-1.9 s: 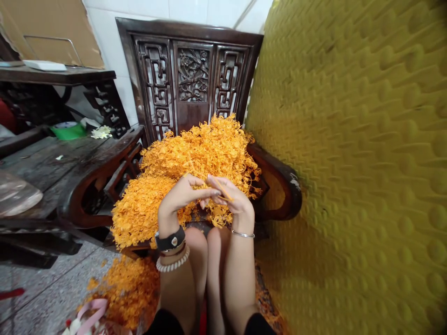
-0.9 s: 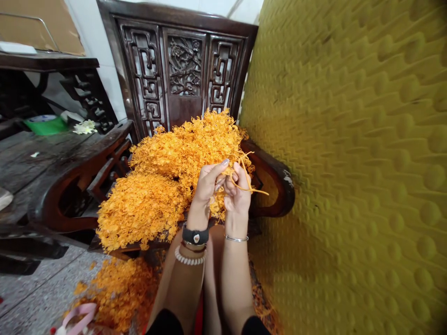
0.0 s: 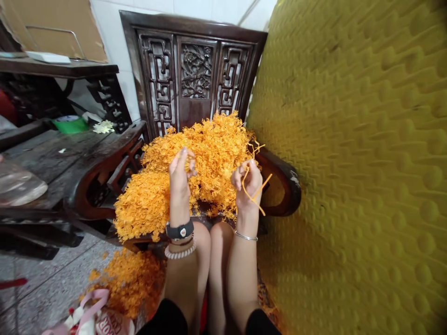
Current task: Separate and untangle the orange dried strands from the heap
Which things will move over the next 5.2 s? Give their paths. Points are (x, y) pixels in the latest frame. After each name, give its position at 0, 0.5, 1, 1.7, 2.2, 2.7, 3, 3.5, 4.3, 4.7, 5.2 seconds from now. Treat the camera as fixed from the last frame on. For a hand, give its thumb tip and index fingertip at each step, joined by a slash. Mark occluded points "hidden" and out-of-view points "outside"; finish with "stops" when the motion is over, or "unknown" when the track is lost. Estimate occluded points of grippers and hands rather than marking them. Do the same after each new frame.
thin orange dried stem: (247, 179) (238, 179) (237, 165) (263, 183) (263, 186) (237, 172) (245, 167) (253, 165) (298, 177) (333, 186) (299, 178)
left hand: (184, 148)/(191, 157) (149, 181)/(145, 175) (180, 152)/(191, 150) (231, 169)/(238, 160) (238, 173)/(235, 172) (225, 160)/(224, 158) (223, 160)/(225, 157) (231, 170)/(232, 171) (201, 153)/(202, 154) (231, 158)/(234, 153) (236, 165)/(245, 168)
right hand: (253, 159)/(242, 173) (241, 156)/(233, 167) (242, 156)/(232, 160) (276, 161)/(258, 177) (269, 163)/(248, 161) (219, 179)/(220, 171) (231, 169)/(227, 175) (246, 166)/(238, 172) unknown

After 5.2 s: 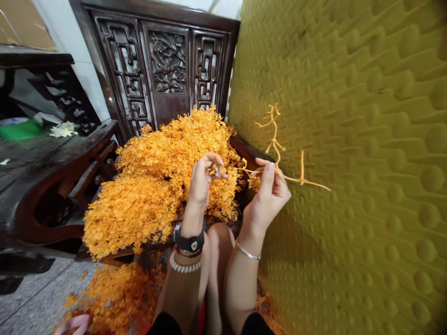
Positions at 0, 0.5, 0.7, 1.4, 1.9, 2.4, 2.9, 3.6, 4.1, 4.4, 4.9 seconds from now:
thin orange dried stem: (276, 169) (276, 171) (272, 169) (245, 178) (283, 182) (288, 190) (290, 201) (292, 215) (292, 207) (279, 201) (256, 196)
left hand: (213, 161)/(222, 163) (245, 168)/(238, 173) (238, 165)/(234, 179) (203, 155)/(205, 174) (195, 147)/(203, 151) (250, 172)/(237, 186) (210, 153)/(217, 176) (265, 177)/(251, 193) (210, 149)/(221, 169) (219, 156)/(232, 167) (243, 193)/(219, 191)
right hand: (269, 165)/(257, 158) (271, 167)/(258, 161) (271, 167)/(256, 161) (248, 166)/(240, 188) (271, 166)/(263, 182) (276, 169)/(265, 184) (289, 169)/(272, 190) (272, 169)/(264, 185) (282, 168)/(271, 192) (244, 173)/(248, 196) (219, 186)/(222, 198)

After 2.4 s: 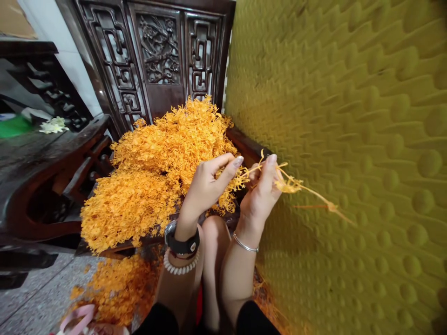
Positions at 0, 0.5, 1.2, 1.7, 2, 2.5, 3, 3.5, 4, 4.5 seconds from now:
thin orange dried stem: (283, 180) (285, 191) (286, 204) (286, 196) (273, 190) (251, 187) (249, 179) (200, 145) (204, 183) (209, 177)
handful of orange dried florets: hidden (212, 170) (207, 168) (202, 167) (207, 174) hidden hidden hidden hidden hidden
left hand: (243, 162)/(231, 177) (202, 144)/(211, 167) (258, 167)/(245, 183) (201, 138)/(214, 159) (211, 146)/(225, 157) (237, 184)/(212, 182) (234, 177)/(222, 185) (203, 147)/(202, 172) (224, 168)/(217, 182) (225, 160)/(224, 168)
right hand: (271, 158)/(260, 174) (284, 158)/(267, 180) (267, 159)/(259, 175) (276, 157)/(266, 182) (237, 164)/(243, 186) (214, 178)/(218, 190) (217, 173)/(213, 176) (215, 190)/(220, 189) (216, 171)/(199, 161) (219, 157)/(204, 157)

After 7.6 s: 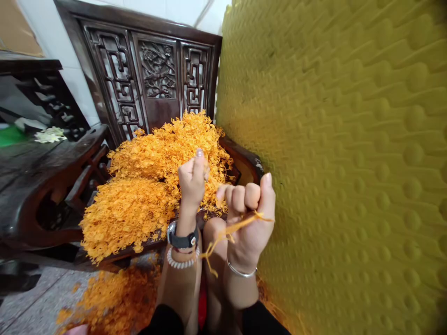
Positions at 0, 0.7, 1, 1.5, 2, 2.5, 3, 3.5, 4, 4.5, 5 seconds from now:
thin orange dried stem: (236, 228) (262, 293) hidden hidden hidden hidden hidden hidden hidden hidden hidden
handful of orange dried florets: hidden (126, 169) (121, 180) hidden hidden hidden hidden hidden hidden hidden hidden
left hand: (201, 151)/(204, 173) (105, 151)/(128, 160) (131, 175)/(132, 171) (128, 168)/(163, 160) (174, 143)/(204, 133) (164, 148)/(197, 137) (161, 151)/(191, 141) (174, 152)/(199, 152) (189, 156)/(203, 157) (207, 165)/(198, 158) (201, 155)/(186, 149)
right hand: (267, 175)/(252, 209) (278, 250)/(278, 272) (259, 271)/(261, 282) (245, 214)/(231, 213) (224, 136)/(204, 135) (247, 141)/(208, 133) (208, 152)/(209, 151) (201, 159)/(201, 162) (209, 151)/(206, 153) (223, 151)/(221, 151) (221, 153)/(220, 152)

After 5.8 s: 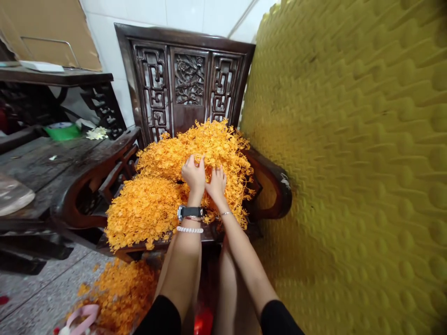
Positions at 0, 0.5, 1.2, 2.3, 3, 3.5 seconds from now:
bushy orange dried sprig: hidden hidden hidden (252, 163) (259, 161) (267, 159)
left hand: (202, 156)/(201, 158) (202, 159)/(206, 158) (221, 161)/(223, 159) (232, 170)/(225, 147) (233, 176)/(221, 155) (224, 172)/(232, 160)
right hand: (202, 178)/(212, 167) (204, 172)/(213, 165) (212, 168)/(210, 168) (248, 161)/(256, 164) (257, 161)/(266, 165) (279, 162)/(287, 170)

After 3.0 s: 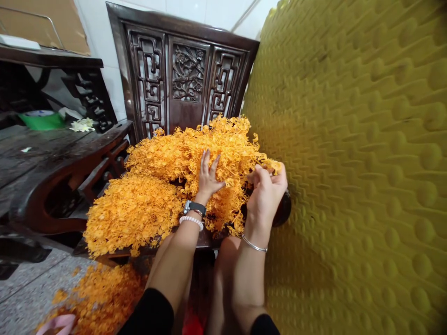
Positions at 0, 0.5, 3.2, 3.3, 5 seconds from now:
bushy orange dried sprig: (260, 166) (269, 164) (322, 247) (319, 251) (293, 249)
left hand: (229, 179)/(218, 157) (221, 174)/(229, 162) (274, 283)/(290, 235) (263, 237)/(271, 226) (248, 228)/(251, 207)
right hand: (258, 166)/(267, 171) (281, 168)/(290, 177) outside outside outside

